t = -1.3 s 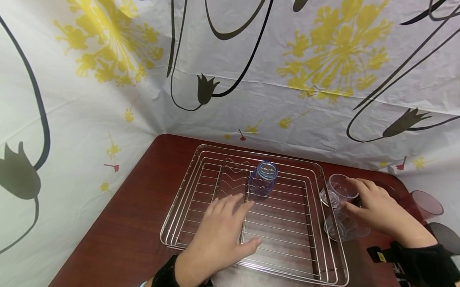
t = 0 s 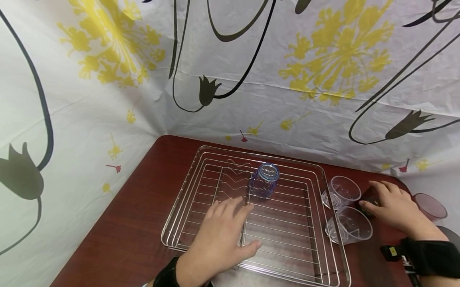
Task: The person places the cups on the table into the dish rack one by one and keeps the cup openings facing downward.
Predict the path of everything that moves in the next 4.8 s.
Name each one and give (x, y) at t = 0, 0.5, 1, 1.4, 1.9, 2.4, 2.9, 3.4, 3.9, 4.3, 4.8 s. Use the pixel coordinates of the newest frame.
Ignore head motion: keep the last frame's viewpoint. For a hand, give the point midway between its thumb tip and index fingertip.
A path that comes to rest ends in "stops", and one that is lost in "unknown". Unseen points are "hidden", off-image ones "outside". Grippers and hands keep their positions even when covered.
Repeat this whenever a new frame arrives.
short smoky gray cup: (372, 199) (371, 199) (371, 198) (371, 198) (370, 197) (369, 197) (369, 197) (371, 198) (382, 199) (391, 198) (386, 193)
right hand: (369, 192) (375, 191) (376, 190) (376, 190) (374, 190) (372, 189) (372, 188) (378, 187) (386, 187) (394, 188) (387, 182)

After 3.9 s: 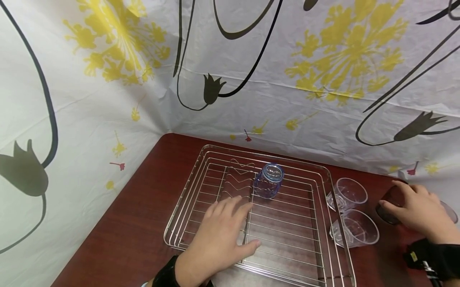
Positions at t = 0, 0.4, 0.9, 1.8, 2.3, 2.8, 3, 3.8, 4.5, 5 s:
short smoky gray cup: (392, 203) (401, 202) (397, 197) (345, 201) (323, 210) (306, 214) (302, 214) (285, 219) (272, 227) (274, 224)
right hand: (394, 190) (402, 191) (396, 185) (339, 194) (312, 203) (296, 209) (291, 210) (276, 215) (264, 225) (266, 225)

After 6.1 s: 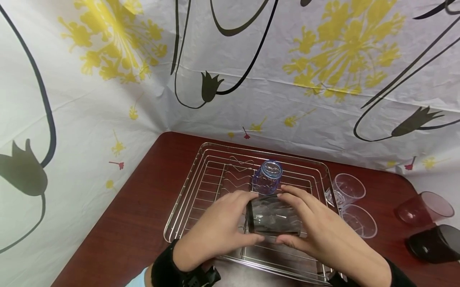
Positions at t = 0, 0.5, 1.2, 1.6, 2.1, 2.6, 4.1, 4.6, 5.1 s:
short smoky gray cup: (275, 215) (272, 220) (270, 221) (267, 217) (275, 212) (284, 208) (302, 195) (303, 192) (305, 189)
left hand: (263, 217) (272, 221) (284, 221) (282, 216) (288, 210) (297, 208) (311, 195) (313, 191) (315, 187)
right hand: (279, 219) (280, 221) (277, 223) (286, 219) (303, 216) (306, 214) (309, 223) stops

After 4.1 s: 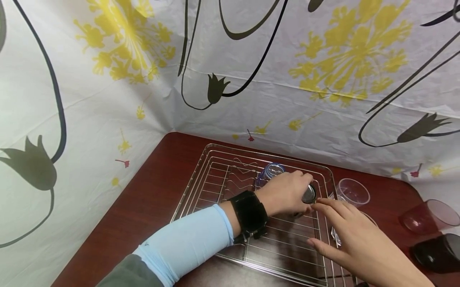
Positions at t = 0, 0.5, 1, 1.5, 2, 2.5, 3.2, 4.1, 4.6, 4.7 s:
short smoky gray cup: (305, 197) (306, 194) (308, 191) (309, 191) (311, 191) (311, 189) (301, 190) stops
left hand: (314, 198) (316, 195) (318, 191) (319, 189) (320, 188) (319, 186) (325, 179) (303, 194) (287, 198) (284, 199)

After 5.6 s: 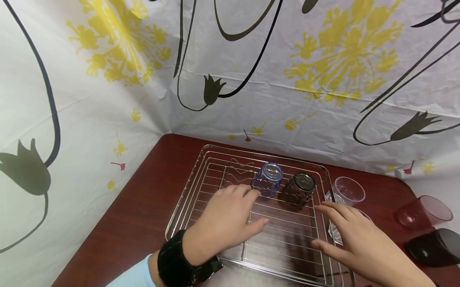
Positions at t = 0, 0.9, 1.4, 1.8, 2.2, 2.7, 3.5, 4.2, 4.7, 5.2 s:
left hand: (265, 208) (257, 213) (257, 214) stops
right hand: (315, 227) (337, 212) (347, 207) (353, 203) (353, 204) (352, 210) (349, 215) (343, 219) (342, 220) (347, 222)

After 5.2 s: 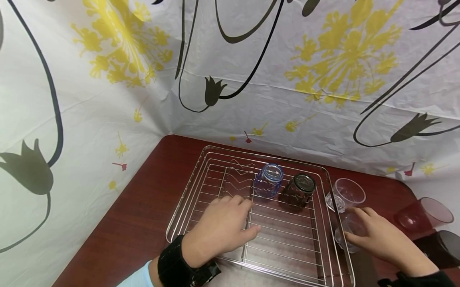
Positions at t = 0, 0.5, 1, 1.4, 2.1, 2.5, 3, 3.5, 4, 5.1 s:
clear plastic cup: (351, 233) (362, 232) (366, 226) (365, 220) (361, 218) (350, 218) (329, 220) (315, 220) (299, 225) (280, 227)
left hand: (258, 217) (257, 217) (257, 217) (260, 215) (261, 217) (262, 218) (263, 220) (264, 220) (264, 223) (269, 225)
right hand: (348, 223) (357, 224) (360, 219) (358, 213) (355, 209) (342, 211) (320, 215) (306, 218) (292, 220) (275, 228)

